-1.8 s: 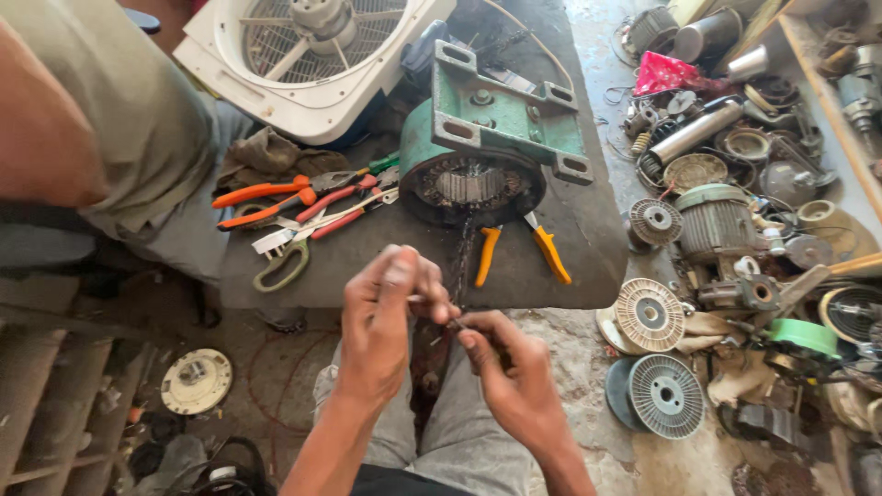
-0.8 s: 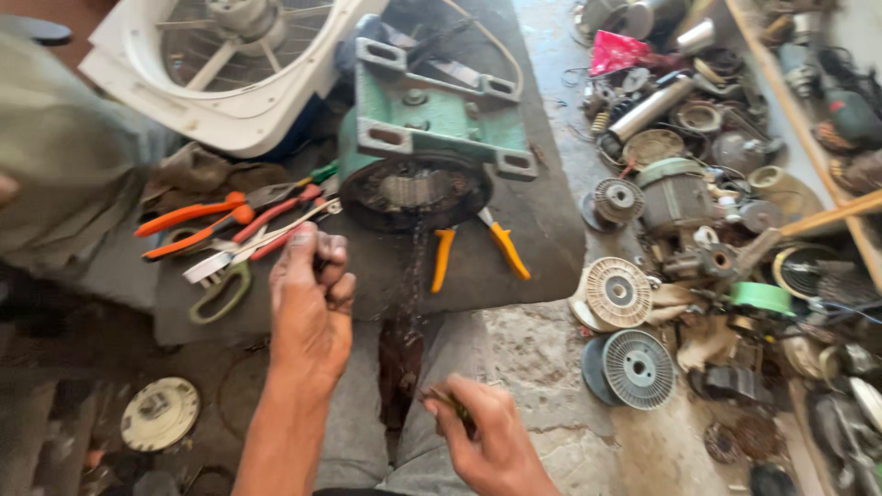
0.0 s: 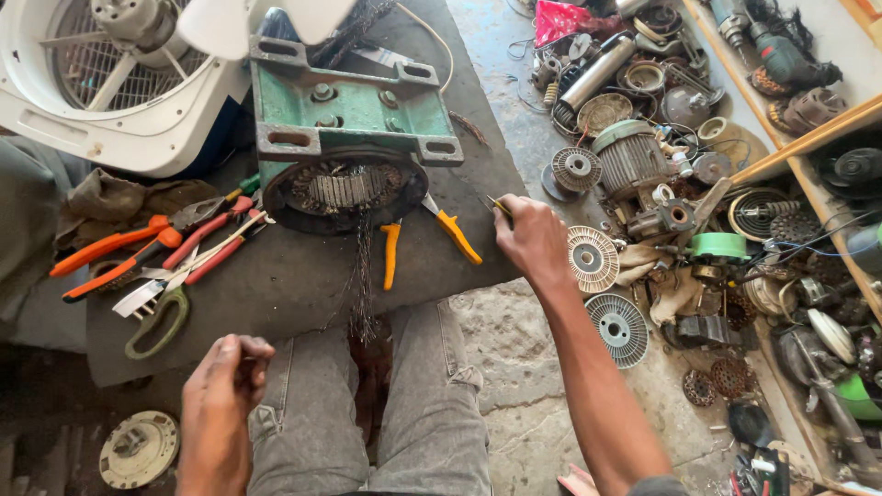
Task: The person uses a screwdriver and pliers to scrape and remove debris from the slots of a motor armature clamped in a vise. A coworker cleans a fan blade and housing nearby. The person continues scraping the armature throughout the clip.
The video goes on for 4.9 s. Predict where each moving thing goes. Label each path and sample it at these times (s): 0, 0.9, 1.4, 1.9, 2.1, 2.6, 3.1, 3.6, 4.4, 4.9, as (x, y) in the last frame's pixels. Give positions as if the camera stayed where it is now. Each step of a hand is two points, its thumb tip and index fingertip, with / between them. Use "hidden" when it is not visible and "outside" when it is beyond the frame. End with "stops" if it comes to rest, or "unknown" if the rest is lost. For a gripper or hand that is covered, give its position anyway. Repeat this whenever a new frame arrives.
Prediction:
small yellow-handled screwdriver: (502, 209) (448, 316) (405, 236) (405, 233) (402, 235) (389, 224) (401, 227) (401, 236) (402, 234) (395, 227)
left hand: (230, 341)/(262, 351) (376, 231)/(363, 231) (379, 235)/(366, 210) stops
right hand: (495, 213)/(501, 208) (440, 317)/(434, 290) (397, 229)/(398, 219) (397, 226)/(400, 218) (397, 230)/(399, 222) (391, 232)/(398, 230) (404, 225)/(402, 223) stops

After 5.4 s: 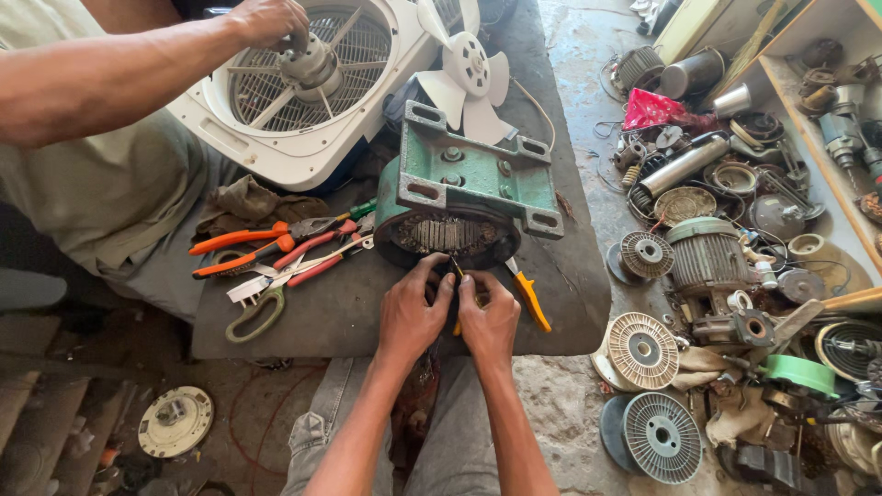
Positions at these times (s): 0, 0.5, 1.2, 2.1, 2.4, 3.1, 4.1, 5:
small yellow-handled screwdriver: (462, 274) (462, 275) (475, 282) (476, 286) (477, 284) (475, 284) (495, 324) (549, 208)
left hand: (451, 277)/(443, 255) (450, 277)/(442, 256) (454, 276)/(445, 253) (456, 278)/(448, 254) (454, 277)/(447, 253) (458, 286)/(452, 259) (468, 398)/(456, 408) (467, 316)/(457, 317)
right hand: (467, 278)/(470, 274) (467, 273)/(466, 270) (470, 274)/(475, 268) (465, 268)/(472, 263) (464, 268)/(471, 265) (480, 294)/(478, 292) (466, 323)/(462, 322) (523, 192)/(525, 201)

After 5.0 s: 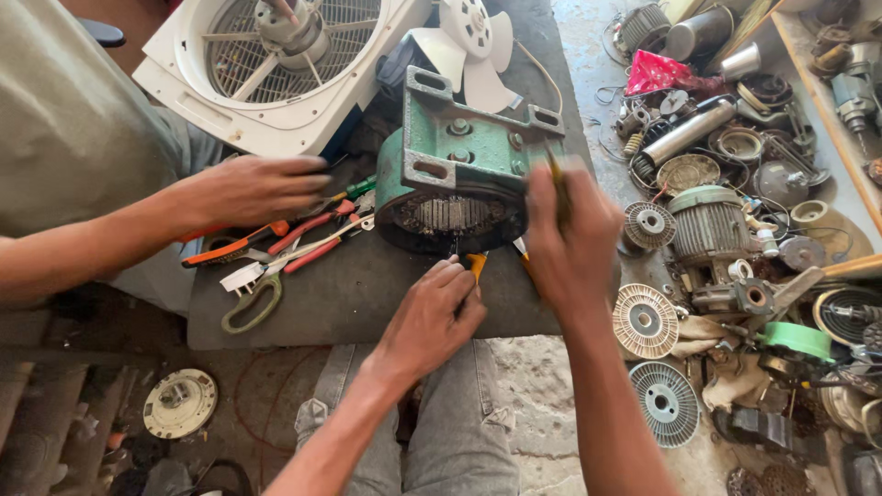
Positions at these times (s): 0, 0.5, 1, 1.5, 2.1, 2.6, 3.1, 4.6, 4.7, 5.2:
small yellow-handled screwdriver: (558, 186) (508, 119) (526, 133) (486, 468) (586, 449) (558, 244) (593, 310) (617, 477) (601, 483) (649, 367)
thin dark wire strands: hidden hidden hidden hidden hidden hidden (572, 267) (585, 357) (582, 398) (582, 371)
left hand: (473, 297)/(463, 298) (469, 316)/(464, 321) outside (364, 362)/(379, 385) (268, 263)/(295, 287) (279, 364)/(301, 375) (294, 356)/(315, 370) (583, 309)/(601, 319) (574, 313)/(591, 332) (568, 378)/(572, 414)
right hand: (532, 170)/(533, 178) (499, 119)/(515, 131) (505, 115)/(514, 123) (478, 443)/(461, 415) (576, 436)/(573, 415) (565, 249)/(573, 238) (570, 295)/(589, 287) (590, 431)/(601, 429) (573, 441)/(584, 439) (605, 346)/(616, 309)

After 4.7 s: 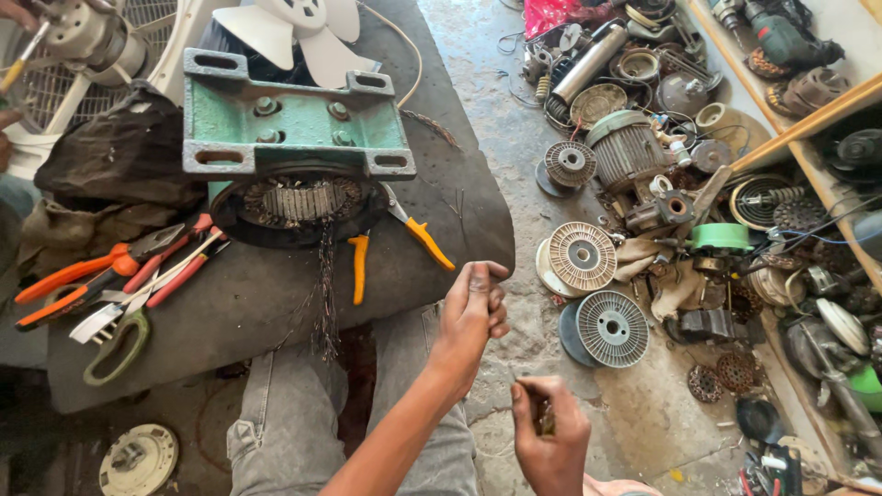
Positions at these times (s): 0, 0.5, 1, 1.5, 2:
small yellow-handled screwdriver: (546, 417) (549, 299) (592, 277) (596, 320) (597, 329)
thin dark wire strands: (502, 344) (485, 317) (503, 322) (506, 347) (499, 348)
left hand: (482, 266)/(505, 280) (484, 330)/(497, 363) (474, 359)/(474, 380) (476, 391)/(483, 407) (469, 381)/(481, 414)
right hand: (515, 386)/(524, 381) (506, 290)/(509, 252) (537, 278)/(537, 270) (536, 301)/(543, 271) (538, 314)/(546, 286)

